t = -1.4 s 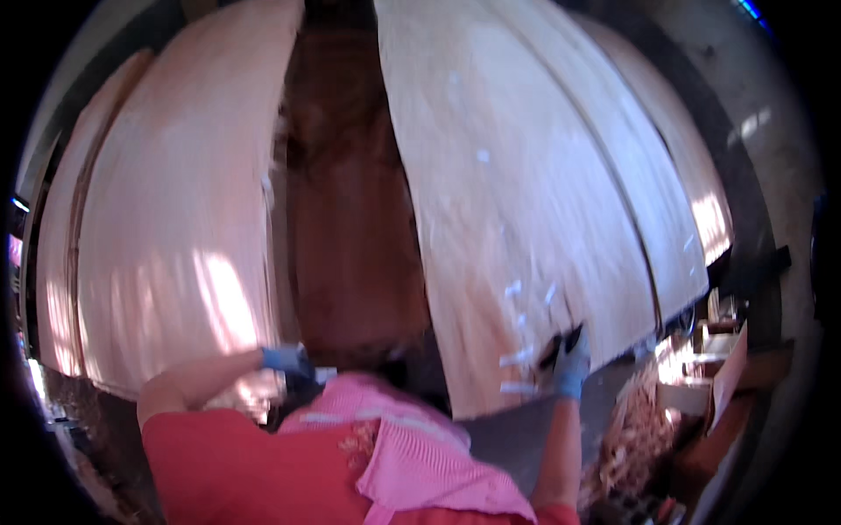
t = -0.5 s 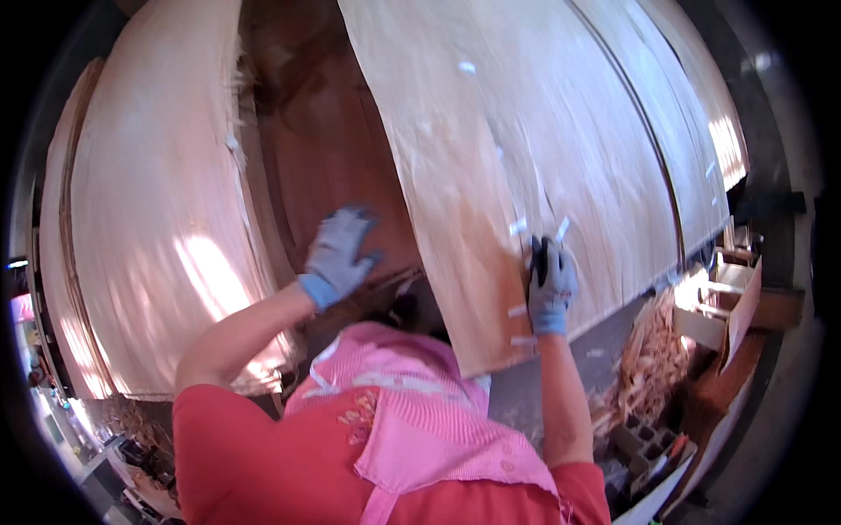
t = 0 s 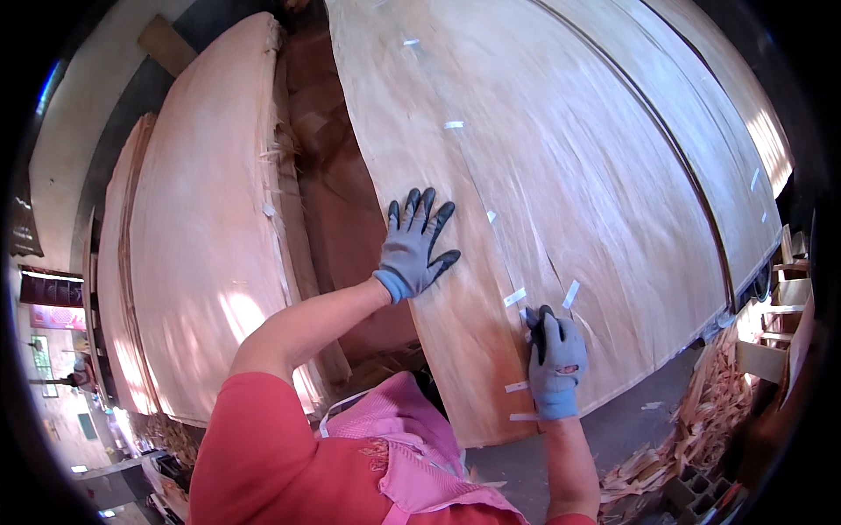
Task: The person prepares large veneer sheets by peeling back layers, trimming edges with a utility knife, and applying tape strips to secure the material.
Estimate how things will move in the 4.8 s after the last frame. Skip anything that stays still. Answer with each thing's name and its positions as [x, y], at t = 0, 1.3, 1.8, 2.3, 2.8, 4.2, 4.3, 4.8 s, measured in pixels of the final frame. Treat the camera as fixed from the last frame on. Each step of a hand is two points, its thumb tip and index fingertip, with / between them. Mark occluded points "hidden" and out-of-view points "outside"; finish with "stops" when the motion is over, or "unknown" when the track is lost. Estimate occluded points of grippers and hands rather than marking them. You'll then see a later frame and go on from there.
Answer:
utility knife: [532, 320] [346, 16] [344, 10] [343, 13] [345, 15] [357, 42] [361, 50] [379, 107]
left hand: [453, 254]/[449, 204] [386, 118]/[389, 129] [391, 119]/[394, 132] [392, 118]/[394, 135] [393, 119]/[396, 134] [391, 117]/[394, 129] [395, 120]/[396, 132] [379, 119]/[390, 120]
right hand: [538, 338]/[544, 312] [349, 22]/[353, 12] [346, 16]/[351, 16] [348, 16]/[351, 11] [352, 17]/[349, 12] [363, 50]/[361, 38] [367, 59]/[365, 46] [383, 124]/[383, 98]

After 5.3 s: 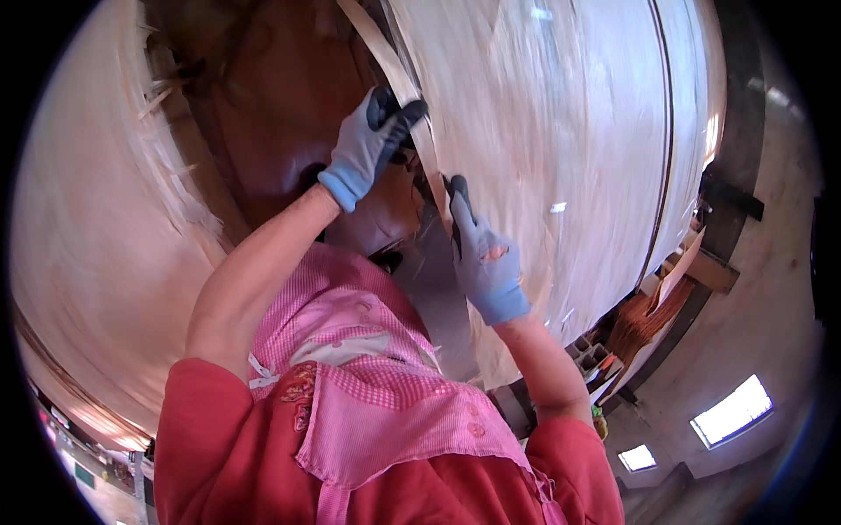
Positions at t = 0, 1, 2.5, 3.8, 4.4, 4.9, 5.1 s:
large taped veneer sheet: [545, 118] [541, 286] [584, 162] [565, 192] [595, 227] [604, 195] [598, 169]
utility knife: [448, 188] hidden [446, 378] hidden hidden hidden hidden
long thin veneer strip: [405, 87] hidden hidden hidden hidden [465, 216] [465, 216]
bundle of veneer scraps: hidden hidden hidden hidden [517, 329] [494, 345] [478, 353]
left hand: [413, 106]/[410, 108] [369, 90]/[370, 71] [527, 311]/[561, 277] [517, 306]/[547, 288] [484, 307]/[522, 301] [467, 328]/[474, 323] [441, 344]/[442, 339]
right hand: [461, 233]/[460, 185] [482, 395]/[478, 379] [438, 386]/[438, 389] [484, 370]/[490, 365] [601, 386]/[603, 383] [612, 382]/[614, 378] [607, 375]/[608, 374]

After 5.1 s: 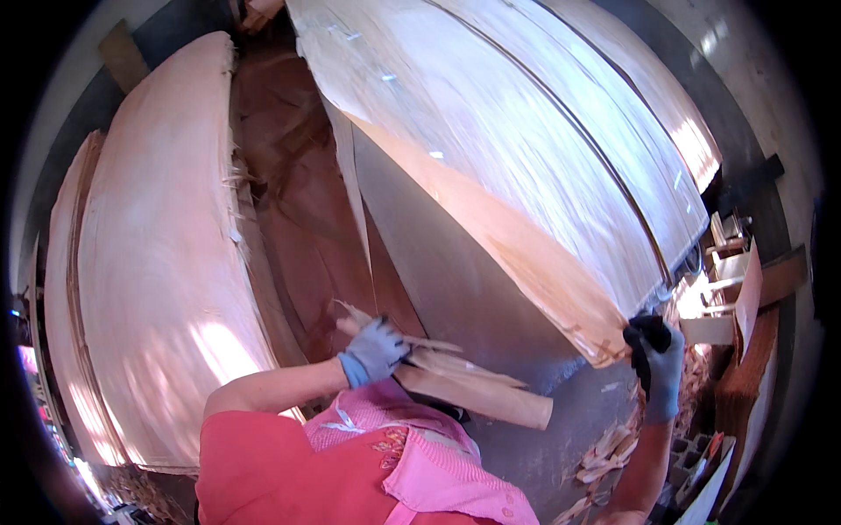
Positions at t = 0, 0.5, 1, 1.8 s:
large taped veneer sheet: [486, 144] [486, 197] stops
bundle of veneer scraps: [449, 375] [545, 347] [610, 491] [642, 512]
left hand: [400, 357]/[401, 352] [505, 392]/[515, 391] [548, 455]/[560, 447] [550, 436]/[547, 431]
right hand: [629, 333]/[630, 329] [606, 368]/[612, 341] [584, 513]/[582, 511] outside

